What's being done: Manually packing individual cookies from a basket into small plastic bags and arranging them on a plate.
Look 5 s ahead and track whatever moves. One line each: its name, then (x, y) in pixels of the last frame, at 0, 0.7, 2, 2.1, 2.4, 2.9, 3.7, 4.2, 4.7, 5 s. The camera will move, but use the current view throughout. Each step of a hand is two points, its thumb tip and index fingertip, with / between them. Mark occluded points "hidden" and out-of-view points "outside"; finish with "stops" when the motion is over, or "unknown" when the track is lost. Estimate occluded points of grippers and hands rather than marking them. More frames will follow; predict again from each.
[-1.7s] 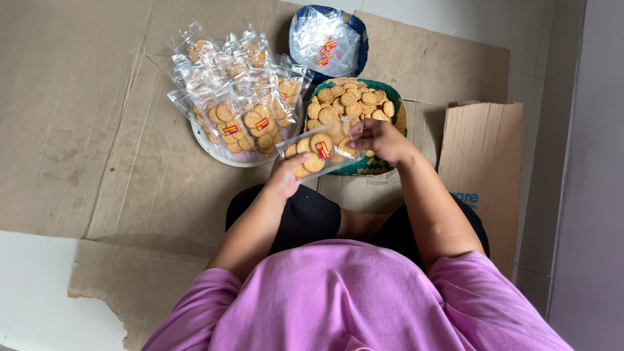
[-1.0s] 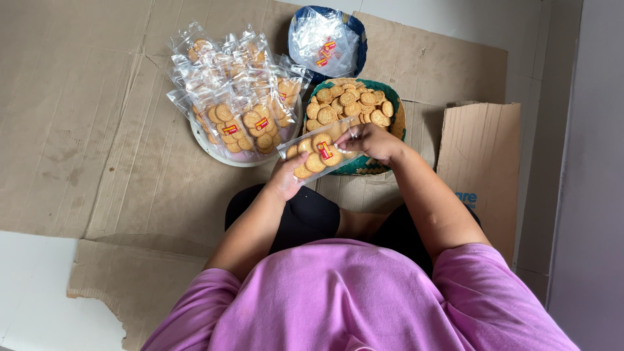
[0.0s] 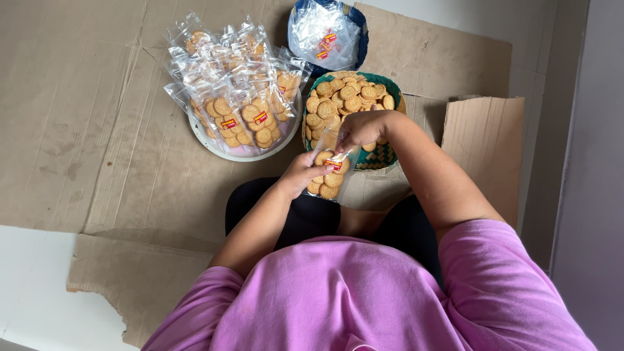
clear plastic cookie bag with red label: (331, 166) (313, 153) (325, 163) (324, 164) (324, 167) (327, 165) (319, 158) stops
round golden cookie: hidden hidden (338, 117) (338, 117) (326, 136) (322, 148) (309, 144) (303, 139) (306, 140) (310, 141)
left hand: (332, 171)/(331, 157) (312, 156)/(307, 145) (327, 171)/(326, 152) (327, 172)/(327, 153) (327, 175)/(326, 159) (328, 171)/(327, 159) (317, 152)/(317, 146) (311, 145)/(310, 140) (312, 149)/(311, 142) (318, 147)/(316, 138)
right hand: (339, 155)/(339, 151) (338, 155)/(337, 149) (339, 120)/(337, 110) (339, 122)/(340, 109) (328, 152)/(331, 143) (322, 146)/(322, 136) (329, 113)/(329, 105) (339, 155)/(342, 150) (337, 154)/(338, 153) (353, 115)/(352, 111)

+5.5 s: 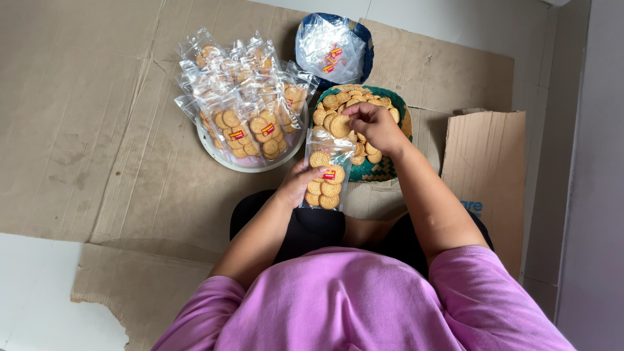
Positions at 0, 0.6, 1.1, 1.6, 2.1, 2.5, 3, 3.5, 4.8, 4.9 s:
clear plastic cookie bag with red label: (327, 173) (329, 176) (329, 178) (329, 176) (328, 177) (327, 175) (339, 181) (348, 162) (349, 168) (349, 167)
round golden cookie: (340, 126) (343, 132) (341, 145) (342, 151) (339, 159) (337, 160) (351, 167) (356, 148) (355, 153) (354, 153)
left hand: (327, 169)/(326, 159) (331, 173)/(331, 160) (332, 174)/(331, 163) (331, 174)/(328, 167) (328, 174)/(327, 163) (324, 172)/(323, 160) (345, 159)/(344, 153) (351, 135)/(348, 133) (351, 140)/(346, 139) (351, 138)/(344, 140)
right hand: (351, 126)/(345, 113) (352, 131)/(342, 122) (345, 141)/(339, 135) (339, 155)/(338, 147) (333, 152)/(337, 153) (335, 161)/(334, 152) (350, 158)/(348, 151) (350, 132)/(354, 128) (347, 135)/(351, 139) (351, 135)/(356, 138)

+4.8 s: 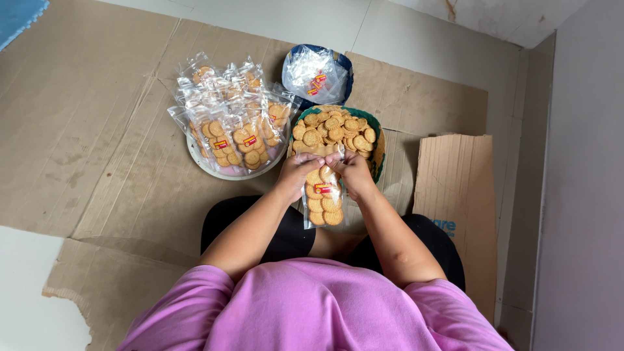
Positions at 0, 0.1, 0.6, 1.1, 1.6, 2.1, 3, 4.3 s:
clear plastic cookie bag with red label: (323, 187) (323, 186) (326, 189) (325, 186) (319, 187) (265, 120) (263, 143) (251, 133)
left hand: (324, 161)/(321, 160) (324, 159)/(318, 161) (325, 163)/(324, 160) (313, 158)/(313, 158) (310, 166)/(306, 166) (243, 109)/(244, 107) (253, 138)/(251, 136) (162, 157)/(150, 133)
right hand: (321, 156)/(326, 160) (325, 156)/(331, 160) (321, 157)/(328, 160) (332, 153)/(335, 158) (326, 166)/(334, 166) (357, 148)/(357, 147) (359, 148)/(358, 148) (347, 175)/(350, 168)

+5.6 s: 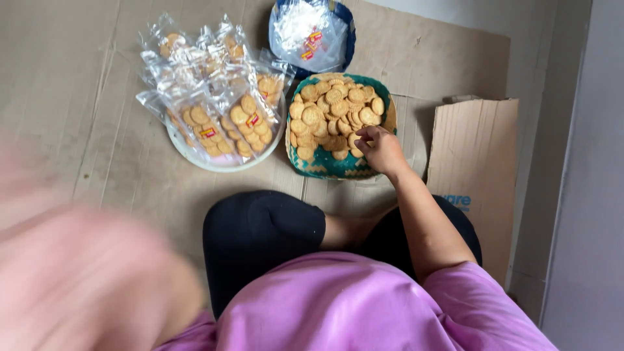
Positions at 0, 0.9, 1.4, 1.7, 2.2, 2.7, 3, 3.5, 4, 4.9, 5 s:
clear plastic cookie bag with red label: hidden (313, 42) (322, 13) (316, 97) (321, 144) (322, 152) (315, 148) (325, 152) (349, 112) (325, 103) (325, 104)
left hand: (252, 159)/(246, 141) (316, 100)/(325, 89) (311, 96)/(323, 86) (277, 87)/(317, 79) (308, 123)/(349, 117) (308, 132)/(351, 128) (300, 127)/(340, 126) (313, 135)/(344, 126) (332, 102)/(359, 97) (297, 89)/(335, 82) (298, 89)/(336, 83)
right hand: (357, 145)/(358, 137) (310, 66)/(333, 22) (347, 33)/(346, 34) (344, 113)/(343, 101) (344, 152)/(362, 127) (338, 135)/(345, 107) (328, 119)/(332, 110) (345, 138)/(352, 134) (371, 98)/(379, 91) (339, 145)/(335, 148) (352, 124)/(348, 124)

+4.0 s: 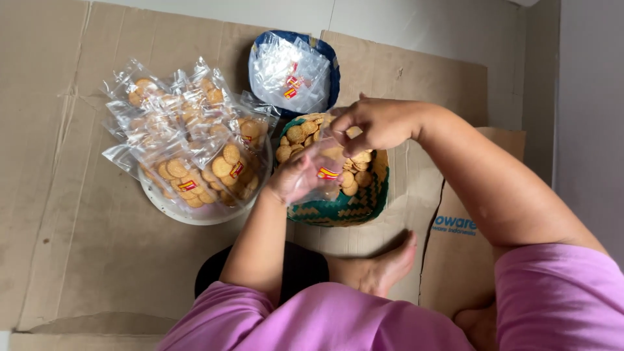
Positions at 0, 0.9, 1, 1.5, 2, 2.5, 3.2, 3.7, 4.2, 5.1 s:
clear plastic cookie bag with red label: (326, 168) (300, 151) (300, 151) (318, 166) (311, 165) (297, 119) (303, 120) (312, 124) (312, 124) (315, 131)
round golden cookie: hidden hidden (324, 162) (352, 113) (333, 110) (313, 119) (299, 127) (296, 124) (296, 123) (300, 133)
round golden cookie: hidden hidden hidden hidden hidden hidden hidden hidden (335, 160) (361, 100)
left hand: (307, 157)/(335, 142) (268, 140)/(309, 125) (269, 139)/(311, 125) (290, 151)/(330, 145) (282, 151)/(326, 143) (249, 128)/(292, 112) (304, 146)/(297, 146) (299, 146)/(291, 141) (299, 145)/(292, 141) (302, 151)/(296, 143)
right hand: (348, 157)/(355, 149) (319, 183)/(314, 184) (331, 162)/(326, 161) (357, 113)/(365, 97) (343, 119)/(340, 110) (327, 116)/(334, 111) (330, 109)/(328, 111) (324, 187)/(327, 177) (343, 155)/(340, 159) (362, 100)/(373, 91)

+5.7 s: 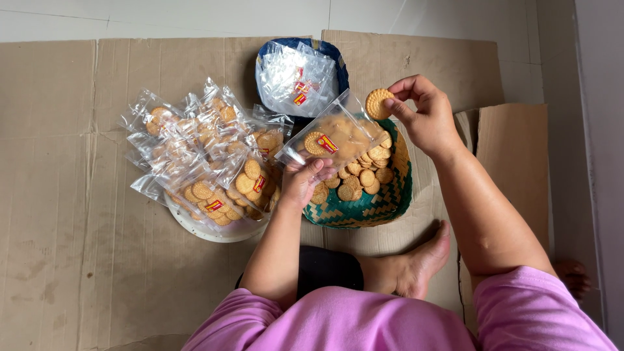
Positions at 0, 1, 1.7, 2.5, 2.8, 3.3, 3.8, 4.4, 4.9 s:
round golden cookie: (379, 104) (380, 113) (365, 131) (373, 125) (375, 122) (358, 133) (343, 151) (337, 158) (341, 152)
right hand: (382, 102)/(388, 92) (382, 109)/(384, 100) (359, 133)/(367, 132) (369, 123)/(391, 116) (372, 123)/(390, 113) (368, 144)/(353, 120) (355, 159)/(339, 142) (357, 159)/(347, 152) (359, 146)/(348, 142)

